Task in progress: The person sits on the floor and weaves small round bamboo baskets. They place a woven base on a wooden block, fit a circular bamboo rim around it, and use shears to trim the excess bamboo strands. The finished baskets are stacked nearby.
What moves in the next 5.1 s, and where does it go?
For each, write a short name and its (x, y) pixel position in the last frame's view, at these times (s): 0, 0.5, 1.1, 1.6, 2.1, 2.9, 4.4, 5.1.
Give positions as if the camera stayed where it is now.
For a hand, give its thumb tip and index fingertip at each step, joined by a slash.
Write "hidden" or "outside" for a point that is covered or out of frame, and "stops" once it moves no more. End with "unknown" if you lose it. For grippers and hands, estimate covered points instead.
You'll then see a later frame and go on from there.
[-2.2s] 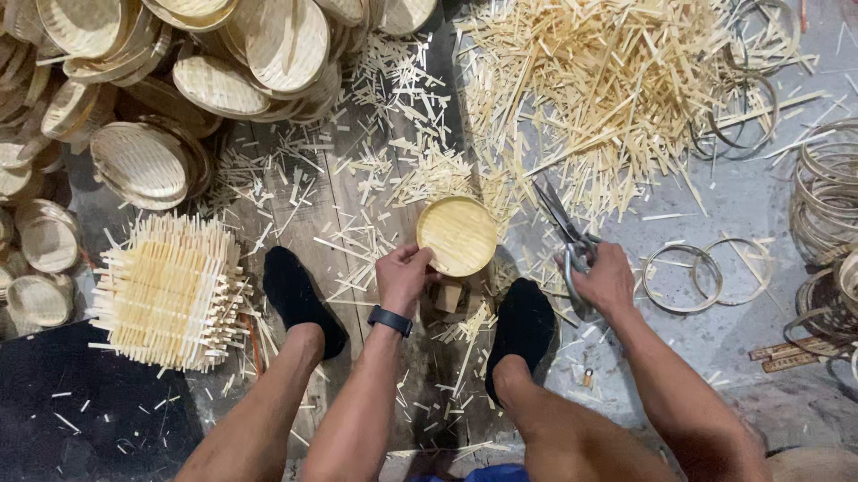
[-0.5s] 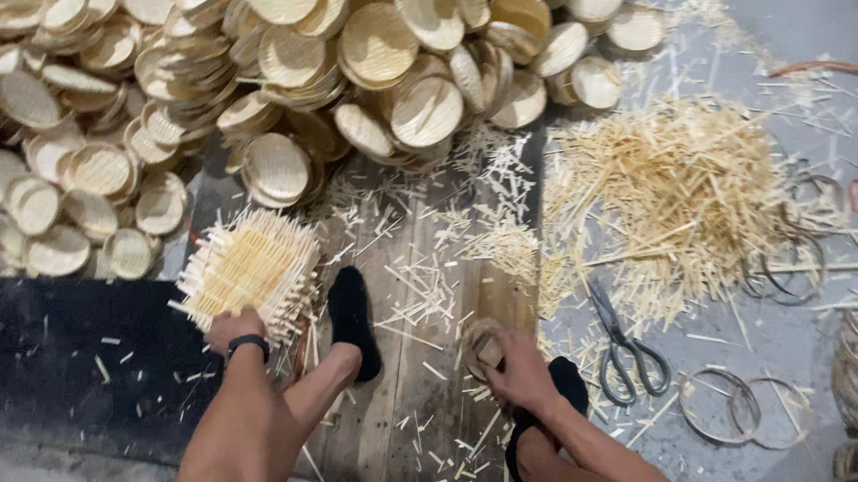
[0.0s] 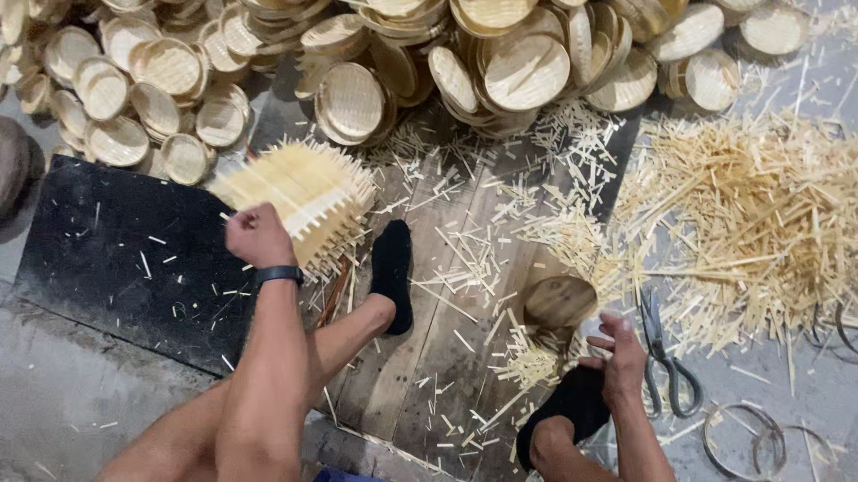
woven bamboo base: (292, 195) (535, 260) (559, 301) (561, 300) (565, 298) (579, 306) stops
circular bamboo rim: (744, 442) (744, 442) (744, 442) (744, 442) (744, 442) (744, 442) (618, 448) (600, 334)
left hand: (266, 205)/(260, 211) (478, 259)/(476, 253) (510, 293)/(505, 285) (500, 273)/(504, 279) (511, 294)/(508, 278) (487, 273)/(477, 258) (605, 303)/(622, 363) (559, 263)/(567, 280)
right hand: (606, 321)/(598, 316) (570, 326)/(563, 321) (570, 324)/(574, 318) (573, 322)/(580, 317) (574, 321)/(581, 317) (693, 391)/(700, 391) (590, 395)/(610, 373) (686, 315)/(640, 319)

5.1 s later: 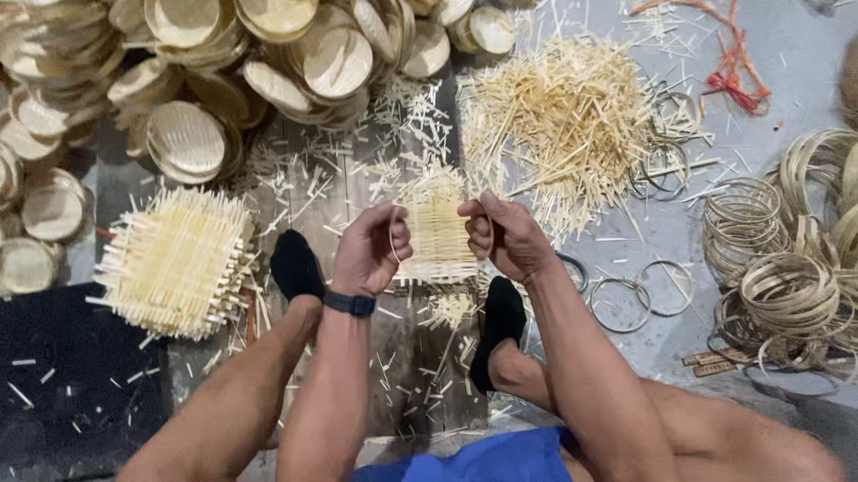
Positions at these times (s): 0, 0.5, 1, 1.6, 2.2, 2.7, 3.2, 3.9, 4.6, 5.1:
woven bamboo base: (437, 238) (437, 238) (437, 238) (437, 238) (437, 238) (437, 238) (437, 238) (437, 236) (428, 235) (419, 242)
circular bamboo rim: (441, 241) (438, 259) (440, 247) (425, 257) (417, 246) (420, 253) (421, 256) (434, 259) (426, 260) (414, 255)
left hand: (385, 199)/(399, 211) (409, 213)/(398, 230) (398, 231)/(397, 234) (392, 247)/(387, 242) (389, 242)/(383, 233) (390, 248)/(383, 241) (390, 241)/(385, 240) (428, 216)/(429, 217) (420, 216)/(420, 216) (392, 226)/(385, 236)
right hand: (487, 195)/(463, 215) (459, 212)/(474, 238) (465, 244)/(466, 246) (453, 243)/(458, 235) (450, 233)/(454, 230) (452, 244)/(456, 237) (451, 245)/(453, 240) (422, 280)/(420, 295) (442, 230)/(449, 240) (464, 226)/(468, 227)

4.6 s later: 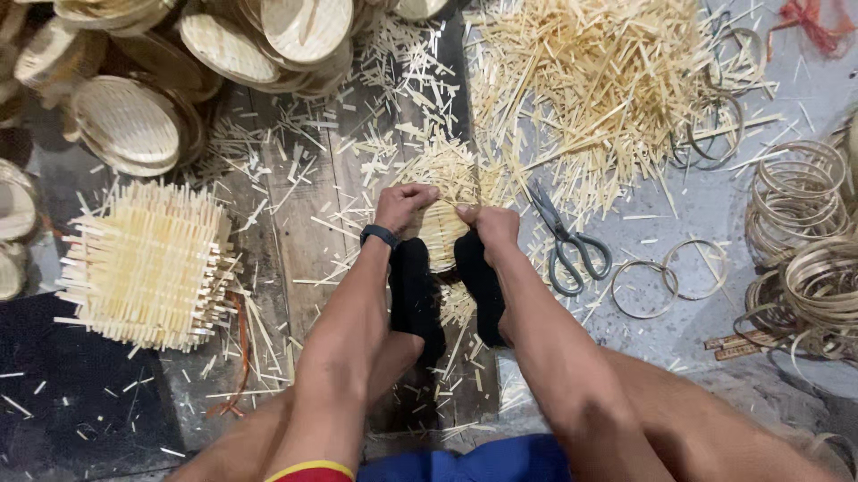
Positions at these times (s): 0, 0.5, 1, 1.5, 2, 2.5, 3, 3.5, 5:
metal shears: (566, 241) (566, 241) (566, 241) (552, 235) (518, 254) (503, 227) (498, 227) (496, 217) (493, 213)
round wooden block with handle: hidden hidden (427, 194) (434, 231) (432, 213) (433, 222) (438, 218) (440, 222) (428, 218)
woven bamboo base: (441, 225) (432, 224) (436, 199) (443, 228) (438, 207) (436, 214) (442, 210) (446, 214) (434, 211)
circular bamboo rim: (442, 230) (430, 229) (431, 228) (433, 226) (432, 213) (432, 220) (437, 216) (440, 219) (428, 218)
left hand: (432, 190)/(432, 189) (400, 202)/(394, 212) (434, 222)/(439, 214) (442, 253)/(439, 213) (443, 231)/(426, 199) (448, 235)/(427, 207) (450, 236)/(432, 204) (447, 242)/(440, 208) (429, 243)/(438, 212)
right hand: (458, 208)/(466, 218) (484, 204)/(489, 204) (650, 242)/(661, 233) (562, 271)/(571, 252) (512, 270)/(537, 254) (511, 241)/(530, 229) (503, 243)/(528, 228) (511, 234)/(532, 218) (520, 221)/(532, 213)

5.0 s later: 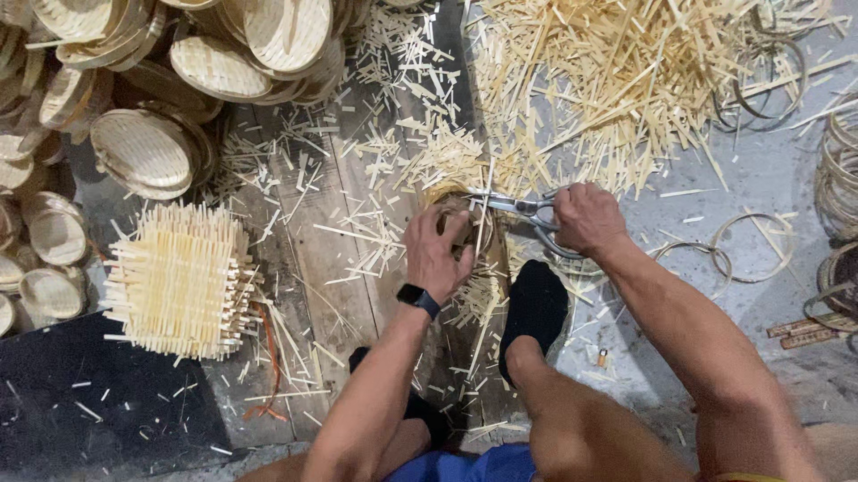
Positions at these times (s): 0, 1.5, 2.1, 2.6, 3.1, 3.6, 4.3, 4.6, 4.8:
metal shears: (526, 210) (511, 212) (518, 217) (579, 193) stops
round wooden block with handle: (454, 222) (456, 232) (458, 236) (467, 247) (467, 247) (467, 247) (479, 254) (500, 267) (499, 280)
woven bamboo base: (454, 217) (456, 228) (458, 234) (459, 245) (473, 252) (464, 248) (471, 244) (435, 263) (395, 175)
circular bamboo rim: (454, 222) (456, 230) (458, 234) (459, 245) (473, 252) (464, 248) (471, 244) (435, 263) (395, 175)
left hand: (458, 247)/(464, 216) (467, 241)/(443, 216) (457, 253)/(461, 219) (438, 229)/(429, 220) (449, 235)/(442, 232) (445, 268)/(449, 266) (462, 232)/(464, 224) (420, 219)/(420, 230) (361, 131)/(372, 133)
right hand: (558, 216)/(571, 207) (533, 227)/(561, 208) (542, 225)/(570, 220) (540, 233)/(551, 217) (494, 229)/(499, 232) (489, 254)/(491, 257) (486, 253)/(488, 253) (518, 255)/(501, 261) (518, 261)/(510, 269)

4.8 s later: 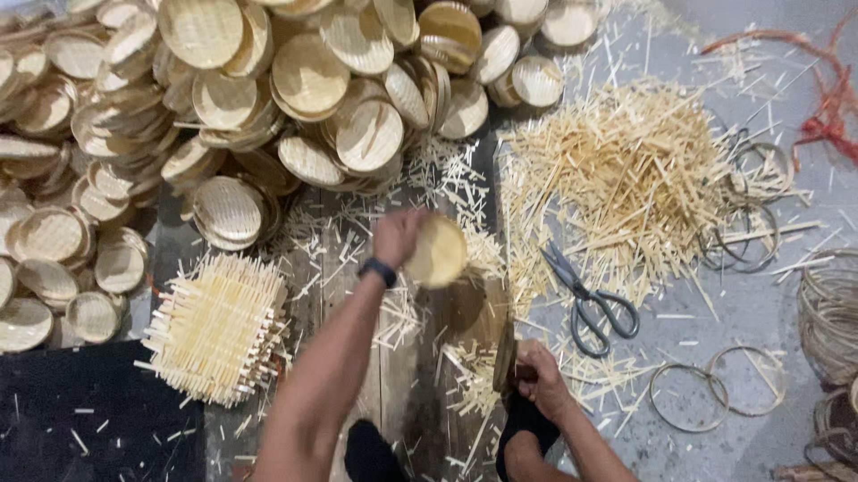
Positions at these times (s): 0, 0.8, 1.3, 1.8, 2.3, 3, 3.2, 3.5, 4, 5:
round wooden block with handle: (509, 361) (491, 337) (471, 329) (473, 326) (473, 323) hidden hidden hidden hidden hidden
woven bamboo base: hidden hidden hidden hidden (181, 355) (477, 332) (472, 328) (471, 328) (475, 324) (500, 327)
woven bamboo base: hidden (222, 322) (222, 322) (215, 331) (218, 321) (479, 328) (472, 324) (468, 324) (327, 301) (339, 329)
left hand: (415, 211)/(423, 214) (471, 327)/(473, 328) (413, 313)/(400, 302) (265, 349)/(252, 343) (272, 330)/(268, 327) (441, 330)/(429, 323) (425, 327)/(412, 317) (416, 326)/(401, 315) (309, 320)/(283, 309) (440, 326)/(424, 310)
right hand: (529, 348)/(520, 354) (520, 326)/(501, 322) (493, 330)/(494, 322) (510, 337)/(507, 345) (507, 334)/(504, 340) (499, 338)/(503, 328) (505, 333)/(507, 332) (503, 328)/(515, 341) (507, 328)/(508, 325) (634, 344)/(641, 340)

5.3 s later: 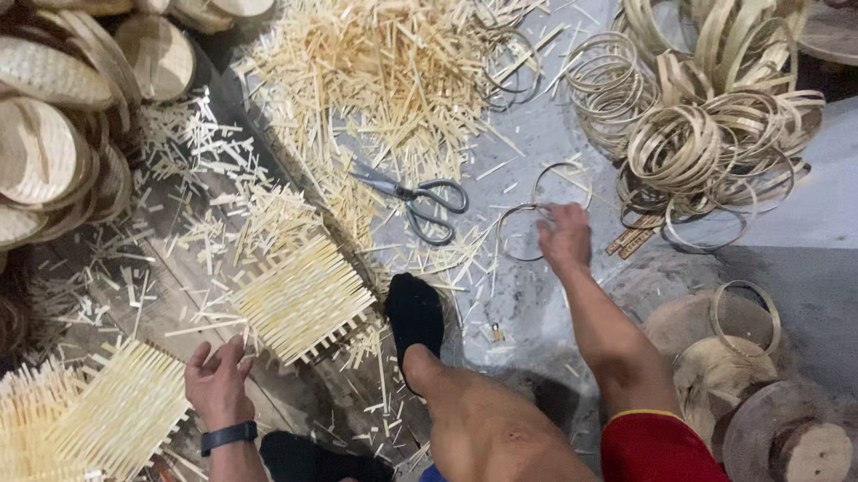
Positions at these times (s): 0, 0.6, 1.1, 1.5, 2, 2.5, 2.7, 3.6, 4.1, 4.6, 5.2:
circular bamboo rim: (527, 232) (397, 366) (322, 462) (303, 446) (279, 424) (273, 389) (285, 336) (314, 296) stops
left hand: (237, 343)/(207, 345) (267, 272)/(317, 277) (203, 345)/(280, 343) (192, 327)/(243, 327) (248, 312)/(248, 334) (233, 311)/(243, 319) (263, 311)/(258, 308) (300, 301)/(289, 294) (300, 301)/(291, 298) (295, 296)/(293, 300) (299, 261)/(302, 259)
right hand: (542, 224)/(548, 210) (364, 302)/(340, 307) (250, 398)/(217, 386) (293, 314)/(274, 275) (311, 280)/(336, 301) (322, 292)/(330, 294) (334, 270)/(338, 263) (344, 262)/(347, 251) (345, 265)/(347, 254) (349, 266)/(350, 254) (338, 316)/(354, 326)

